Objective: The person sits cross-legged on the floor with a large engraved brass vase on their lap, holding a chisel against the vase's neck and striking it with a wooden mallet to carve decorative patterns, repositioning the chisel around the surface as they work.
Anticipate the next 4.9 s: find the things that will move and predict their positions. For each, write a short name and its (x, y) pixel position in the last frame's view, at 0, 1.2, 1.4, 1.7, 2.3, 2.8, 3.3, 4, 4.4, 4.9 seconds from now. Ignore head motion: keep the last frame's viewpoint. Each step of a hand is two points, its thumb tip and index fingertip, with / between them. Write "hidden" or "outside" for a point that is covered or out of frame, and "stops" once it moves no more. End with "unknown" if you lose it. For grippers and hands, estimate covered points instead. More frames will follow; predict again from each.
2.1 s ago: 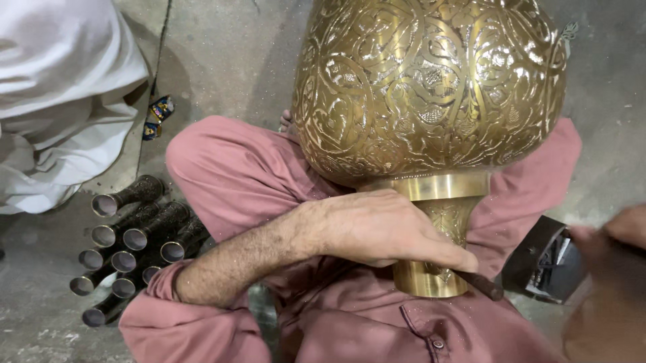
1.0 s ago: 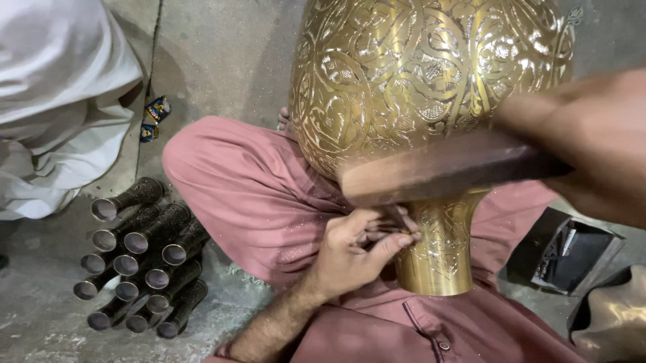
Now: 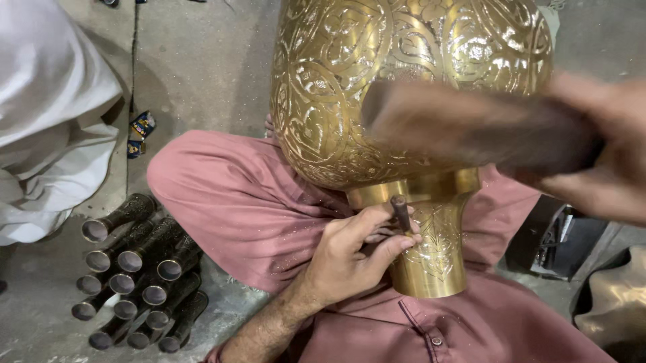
small metal chisel: (403, 217) (414, 242) (420, 248) (428, 258) (447, 279) (414, 221) (425, 222) (413, 221) (417, 221) (401, 227)
flat wooden mallet: (485, 126) (497, 206) (511, 224) (524, 253) (546, 270) (507, 155) (533, 130) (494, 148) (483, 165) (416, 168)
left hand: (408, 241)/(406, 218) (408, 256)/(422, 226) (407, 258)/(429, 235) (396, 258)/(443, 241) (408, 261)/(444, 253) (406, 242)/(411, 198) (412, 243)/(421, 211) (412, 241)/(418, 216) (410, 239)/(414, 218) (403, 241)/(401, 225)
right hand: (519, 168)/(521, 124) (554, 216)/(543, 164) (569, 232)/(560, 181) (565, 243)/(573, 200) (559, 236)/(585, 201) (550, 167)/(556, 127) (552, 191)/(548, 139) (528, 171)/(528, 127) (528, 175)/(529, 137) (489, 163)/(483, 133)

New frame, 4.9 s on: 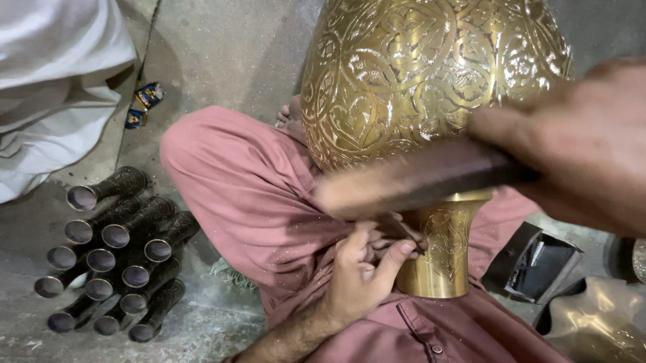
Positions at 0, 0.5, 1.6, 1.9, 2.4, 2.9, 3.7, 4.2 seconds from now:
engraved brass vase: (434, 106) (434, 106) (434, 106) (434, 106) (434, 106) (434, 106) (434, 106) (443, 116)
small metal chisel: (406, 232) (403, 246) hidden hidden hidden hidden (348, 207) (375, 218)
flat wooden mallet: (429, 176) (379, 211) (356, 262) (378, 252) (353, 274) (403, 242) (572, 210) (544, 211)
left hand: (407, 245)/(405, 230) (405, 259)/(404, 248) (406, 268)/(408, 253) (406, 270)/(408, 256) (408, 274)/(410, 261) (409, 274)/(412, 262) (361, 227)/(355, 194) (385, 240)/(381, 208)
right hand: (501, 179)/(497, 151) (425, 189)/(456, 162) (453, 245)/(465, 213) (401, 230)/(377, 160) (449, 248)/(437, 210) (470, 235)/(428, 184) (519, 214)/(537, 208) (491, 207)/(503, 205)

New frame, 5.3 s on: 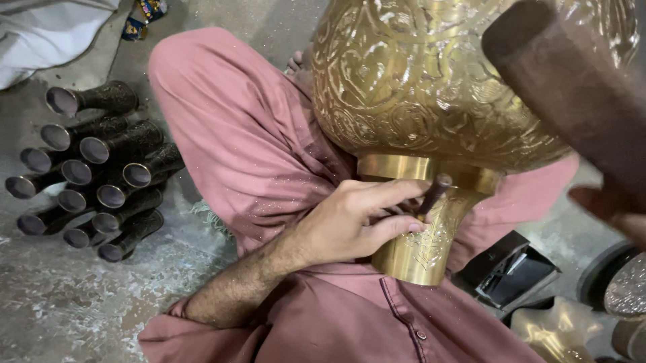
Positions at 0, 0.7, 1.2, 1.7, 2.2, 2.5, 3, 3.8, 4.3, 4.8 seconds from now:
engraved brass vase: (459, 91) (459, 91) (459, 91) (459, 91) (459, 91) (476, 80) (486, 86) (470, 91) stops
small metal chisel: (432, 198) (429, 199) (429, 203) (424, 199) (401, 190) (426, 192) (424, 193) (432, 221) (433, 235) (428, 236)
flat wooden mallet: (575, 96) (544, 149) (524, 168) (534, 138) (585, 147) (596, 167) (580, 168) (486, 179) (489, 203) (475, 205)
left hand: (415, 230)/(424, 193) (417, 232)/(425, 198) (418, 231)/(420, 196) (416, 233)/(415, 202) (410, 219)/(411, 188) (423, 225)/(422, 184) (423, 223)/(428, 187) (421, 249)/(428, 211) (423, 254)/(426, 221) (421, 256)/(417, 225)
right hand: (580, 197)/(592, 162) (586, 207)/(594, 159) (591, 212)/(583, 153) (586, 194)/(592, 131) (575, 197)/(592, 151) (540, 203)/(557, 196) (566, 184)/(549, 184) (521, 215)/(531, 169) (530, 224)/(535, 175) (525, 227)/(519, 174)

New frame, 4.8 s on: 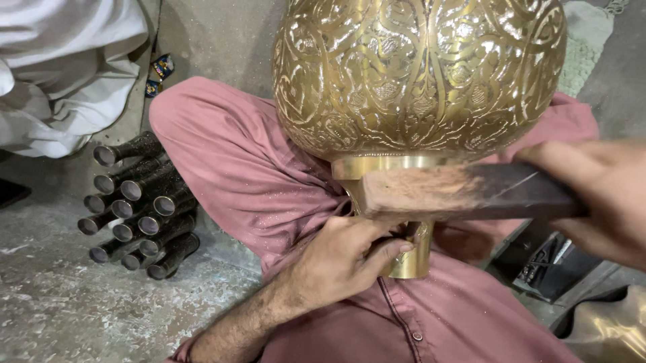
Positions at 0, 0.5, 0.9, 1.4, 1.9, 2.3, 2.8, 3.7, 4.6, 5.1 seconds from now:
small metal chisel: (412, 231) (412, 225) (411, 222) (411, 226) (410, 231) (414, 222) (415, 216) stops
flat wooden mallet: (474, 193) (465, 181) (471, 176) (472, 184) (467, 190) (464, 181) (476, 152) (473, 153) (516, 112) (471, 171)
left hand: (407, 251)/(401, 221) (407, 250)/(404, 218) (405, 249)/(403, 217) (406, 248)/(405, 215) (407, 246)/(400, 216) (409, 246)/(407, 213) (408, 248)/(406, 212) (407, 245)/(407, 211) stops
right hand: (533, 209)/(514, 154) (524, 201)/(509, 144) (520, 199)/(509, 145) (527, 203)/(503, 146) (526, 209)/(506, 153) (525, 207)/(511, 150) (517, 207)/(499, 152) (521, 198)/(501, 164) (518, 198)/(518, 142) (512, 204)/(507, 165)

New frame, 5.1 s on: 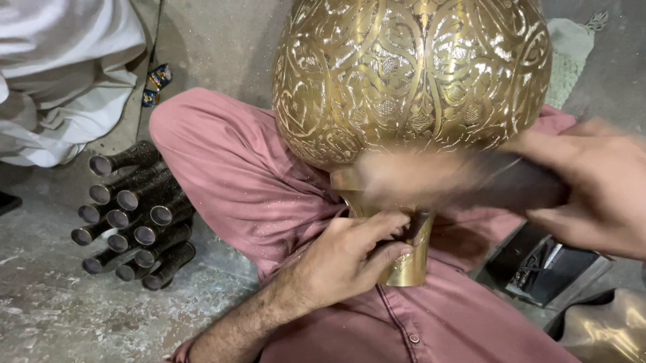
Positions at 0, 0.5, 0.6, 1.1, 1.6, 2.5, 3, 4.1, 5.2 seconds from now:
small metal chisel: (415, 225) (414, 224) (417, 220) (416, 227) (414, 225) (414, 220) (415, 223) (421, 212) (412, 211)
flat wooden mallet: (464, 179) (465, 178) (474, 161) (464, 182) (468, 183) (470, 169) (467, 182) (482, 168) (474, 167)
left hand: (405, 251)/(408, 221) (406, 253)/(411, 218) (408, 251)/(411, 218) (406, 250)/(412, 221) (404, 251)/(411, 214) (406, 250)/(407, 216) (405, 250)/(411, 217) (419, 239)/(424, 204) (414, 233)/(407, 204)
right hand: (504, 211)/(499, 173) (498, 211)/(492, 165) (508, 210)/(498, 170) (512, 204)/(498, 156) (508, 206)/(499, 160) (509, 202)/(504, 157) (522, 209)/(508, 162) (473, 206)/(485, 176) (514, 178)/(507, 145)

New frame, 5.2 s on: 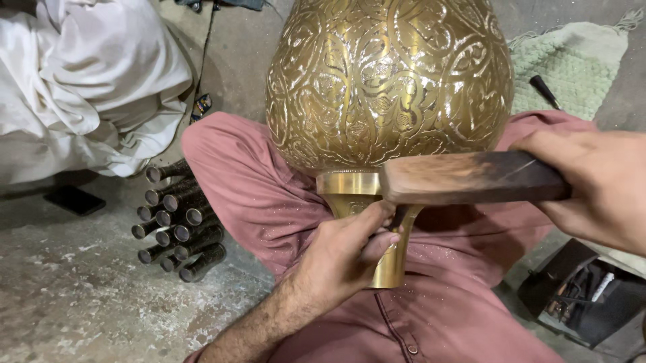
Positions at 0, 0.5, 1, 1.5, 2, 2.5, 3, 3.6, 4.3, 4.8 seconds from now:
small metal chisel: (397, 219) (401, 214) (405, 216) (404, 215) (404, 213) (401, 208) (402, 212) (378, 200) hidden hidden
flat wooden mallet: (476, 178) (508, 159) (490, 173) (477, 173) (493, 170) (521, 152) (472, 167) (590, 133) (424, 201) (432, 212)
left hand: (398, 240)/(392, 212) (399, 242)/(395, 207) (402, 242)/(404, 210) (404, 239)/(395, 217) (402, 236)/(401, 207) (400, 234)/(398, 200) (399, 234)/(397, 205) (385, 223)/(382, 192) (360, 236)/(363, 218) (364, 237)/(363, 227)
right hand: (521, 191)/(510, 156) (527, 202)/(505, 165) (540, 206)/(525, 167) (526, 193)/(513, 166) (538, 188)/(524, 152) (533, 195)/(519, 133) (528, 183)/(512, 155) (515, 187)/(525, 172) (523, 173)/(499, 127) (523, 171)/(502, 136)

